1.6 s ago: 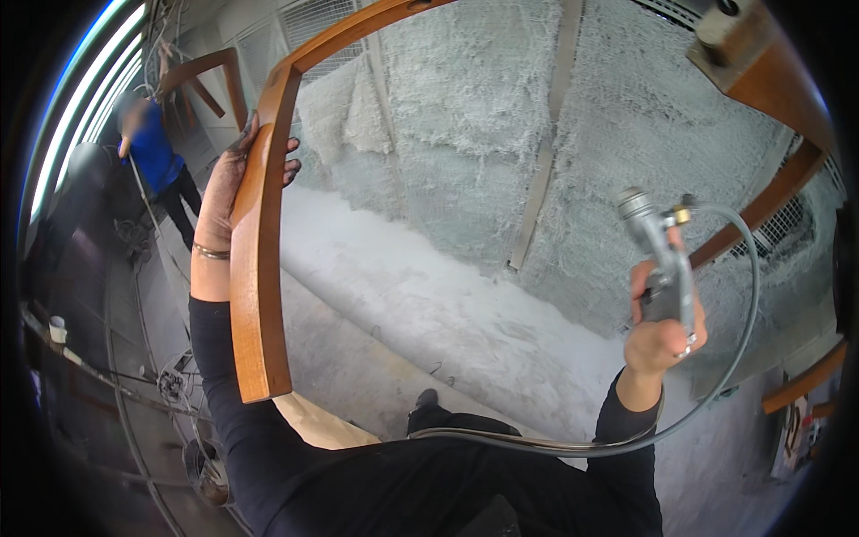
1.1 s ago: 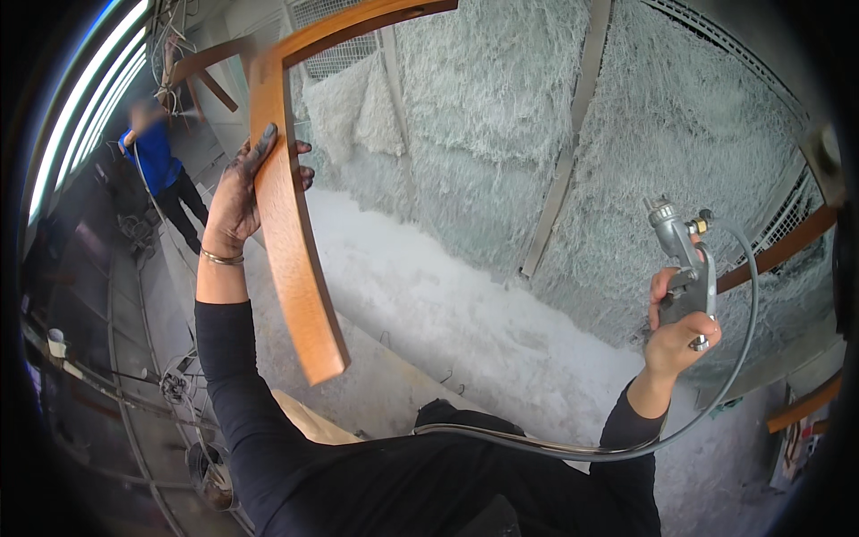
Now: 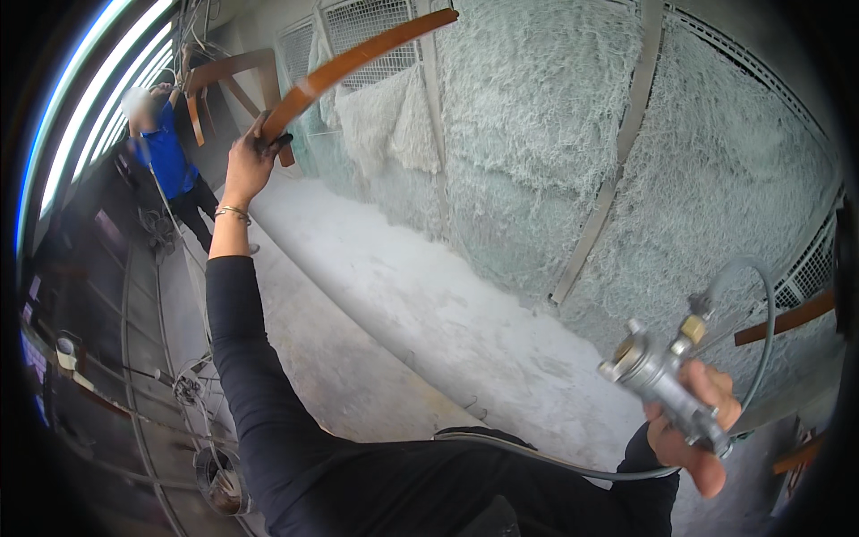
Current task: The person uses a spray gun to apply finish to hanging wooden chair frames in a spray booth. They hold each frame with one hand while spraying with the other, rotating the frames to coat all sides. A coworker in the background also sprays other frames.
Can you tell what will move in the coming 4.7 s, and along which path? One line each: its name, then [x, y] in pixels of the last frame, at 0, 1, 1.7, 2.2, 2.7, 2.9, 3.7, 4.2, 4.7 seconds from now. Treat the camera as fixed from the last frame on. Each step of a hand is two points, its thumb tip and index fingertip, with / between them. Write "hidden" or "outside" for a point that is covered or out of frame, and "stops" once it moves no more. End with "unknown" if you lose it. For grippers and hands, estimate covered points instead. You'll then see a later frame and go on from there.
metal spray gun with hose: [664, 387] [697, 302] [640, 387] [688, 415] [686, 327] [617, 304] [568, 207] [479, 133] [551, 148]
wooden chair frame: [298, 97] [305, 57] [348, 110] [416, 114] [379, 93] [374, 106] [400, 19] [391, 17] [329, 43]
left hand: [278, 139]/[275, 111] [287, 102]/[324, 106] [325, 117]/[344, 113] [403, 116]/[387, 91] [363, 100]/[363, 81] [356, 103]/[354, 85] [426, 70]/[425, 66] [421, 64]/[414, 63] [179, 117]/[182, 111]
right hand: [701, 505]/[697, 355] [715, 422]/[708, 278] [646, 450]/[645, 354] [693, 512]/[705, 371] [698, 475]/[695, 278] [626, 396]/[636, 269] [562, 308]/[586, 183] [458, 218]/[500, 114] [558, 215]/[554, 145]

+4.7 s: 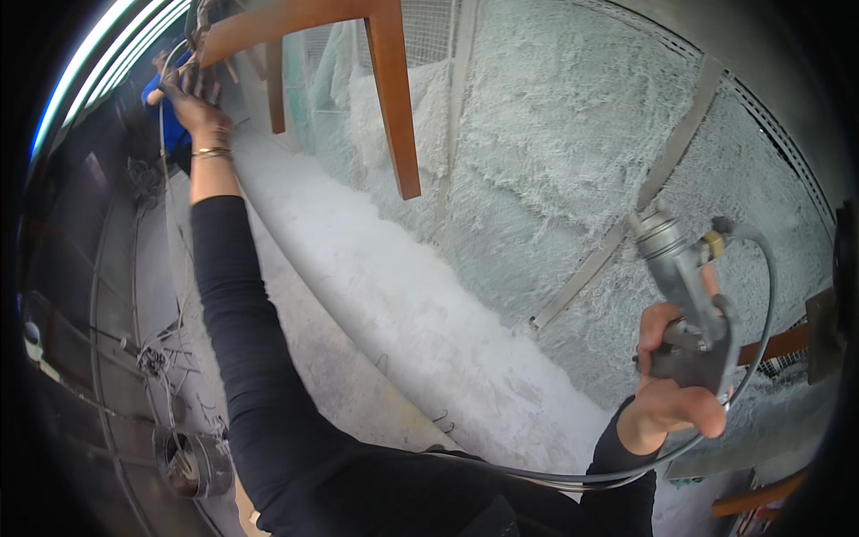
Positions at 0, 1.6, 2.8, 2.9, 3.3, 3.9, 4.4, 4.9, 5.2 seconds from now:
metal spray gun with hose: [689, 302] [602, 431] hidden hidden hidden hidden hidden hidden hidden
wooden chair frame: [380, 20] [312, 78] [272, 45] stops
wooden chair frame: [799, 336] [799, 336] hidden hidden hidden [799, 296] [720, 31] [543, 55] [527, 56]
left hand: [174, 79]/[181, 71] outside [699, 512]/[659, 392] outside/[677, 409] [735, 494]/[716, 404] [655, 375]/[641, 284] [582, 215]/[562, 117] [436, 116]/[430, 69] [430, 117]/[437, 60]
right hand: [696, 414]/[671, 271] [544, 497]/[617, 396] unknown

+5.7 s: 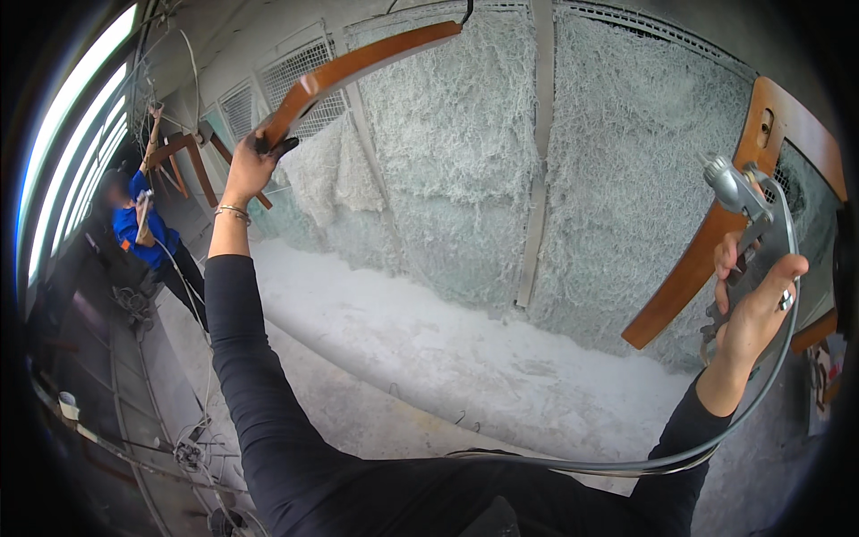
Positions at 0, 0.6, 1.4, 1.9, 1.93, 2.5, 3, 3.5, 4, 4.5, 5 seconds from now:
metal spray gun with hose: [752, 228] [684, 236] [632, 281] [563, 362] [584, 356] [580, 411] [587, 99] [478, 315] [467, 156] [403, 130] [337, 101]
wooden chair frame: [303, 91] [292, 58] [295, 73] [304, 112] [305, 111] [312, 117] [322, 77] [310, 103] [354, 48] [361, 21] [336, 34]
left hand: [285, 144]/[279, 121] [310, 131]/[312, 116] [280, 121]/[305, 117] [280, 119]/[306, 120] [281, 119]/[307, 119] [308, 127]/[299, 118] [316, 124]/[308, 114] [303, 118]/[272, 100] [359, 86]/[367, 90] [378, 67]/[385, 63] [356, 73]/[357, 71]
right hand: [806, 267]/[748, 194] [717, 283]/[679, 221] [683, 407]/[638, 252] [566, 423]/[558, 328] [597, 427]/[584, 320] [569, 463]/[572, 373] [638, 215]/[580, 154] [479, 361]/[480, 287] [448, 234]/[527, 128] [366, 169]/[436, 117] [312, 137]/[363, 89]

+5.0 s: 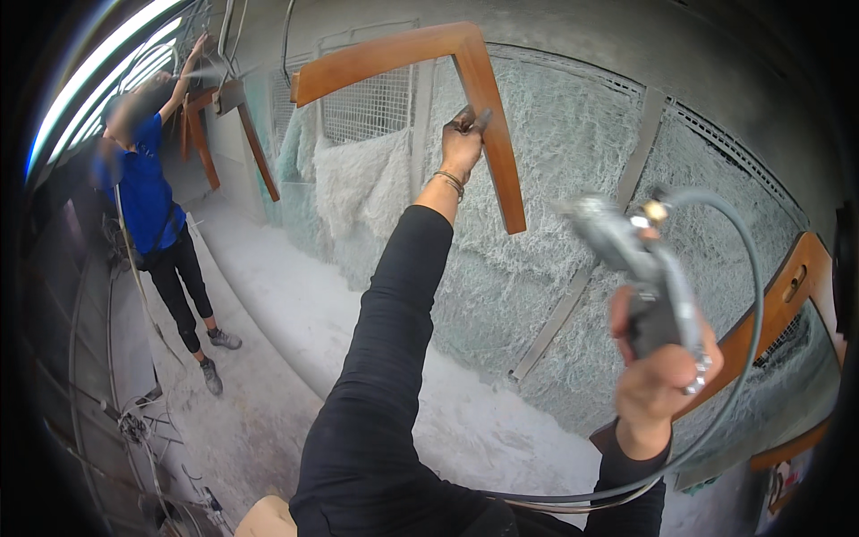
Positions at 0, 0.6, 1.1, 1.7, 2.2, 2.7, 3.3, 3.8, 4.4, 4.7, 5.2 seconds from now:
metal spray gun with hose: [644, 275] [674, 355] [623, 400] [557, 327] [601, 345] [355, 387] [550, 521] outside outside outside outside
wooden chair frame: [466, 47] [368, 65] [418, 57] [379, 95] [328, 170] [221, 271] [277, 119] stops
left hand: [488, 114]/[485, 109] [157, 112]/[163, 101] [194, 116]/[198, 101] [192, 110]/[194, 101] [164, 114]/[172, 80] [306, 42]/[292, 41] [375, 392]/[379, 383] [508, 516]/[508, 506] [513, 521]/[515, 519] [496, 513]/[492, 516] [526, 513]/[536, 485]
right hand: [652, 390]/[642, 241] [699, 458]/[680, 320] [650, 522]/[638, 350] [541, 380]/[562, 296] [567, 420]/[600, 310] [345, 407]/[346, 355] outside/[549, 504] outside outside outside outside

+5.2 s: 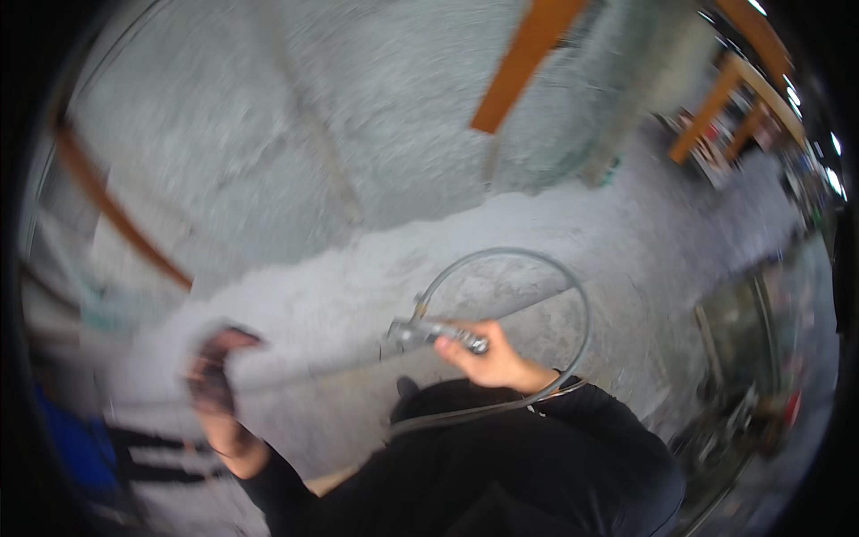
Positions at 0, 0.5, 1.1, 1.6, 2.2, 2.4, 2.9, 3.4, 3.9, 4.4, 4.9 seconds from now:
metal spray gun with hose: [436, 336] [473, 320] [662, 258] [715, 257] [632, 166] [627, 120] hidden hidden [426, 8] [229, 54] [266, 118]
wooden chair frame: [548, 20] [73, 110] hidden hidden hidden hidden hidden hidden hidden hidden hidden
left hand: [205, 380]/[225, 344] [115, 211]/[106, 200] unknown
right hand: [436, 347]/[426, 329] [478, 335]/[468, 300] [689, 366]/[645, 204] [733, 359]/[688, 188] [709, 258]/[596, 124] [733, 231]/[579, 75] unknown

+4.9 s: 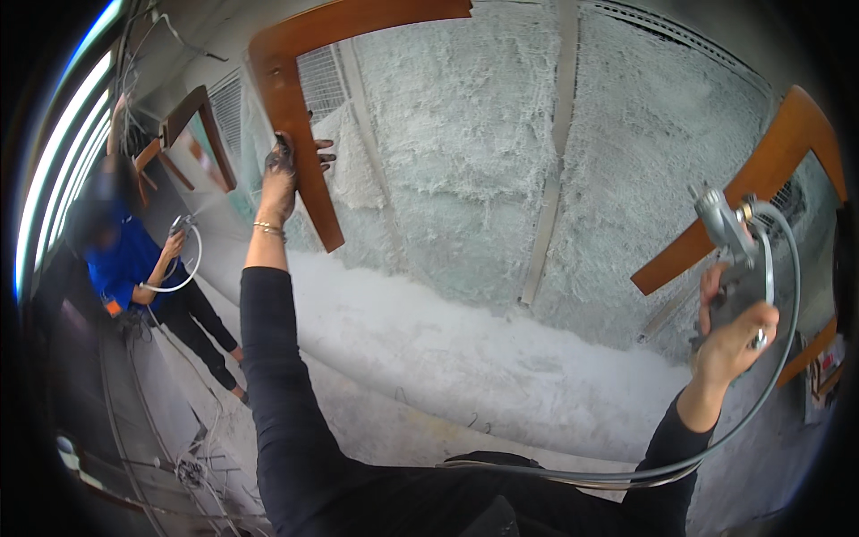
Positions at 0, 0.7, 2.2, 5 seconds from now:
metal spray gun with hose: [738, 255] [585, 350] [646, 330] [539, 300]
wooden chair frame: [275, 60] [303, 126] [418, 93] [276, 139]
left hand: [282, 130]/[309, 124] [277, 130]/[317, 125] [399, 89]/[381, 77] unknown
right hand: [775, 319]/[732, 232] [603, 391]/[579, 323] [655, 397]/[650, 305] [513, 387]/[543, 265]

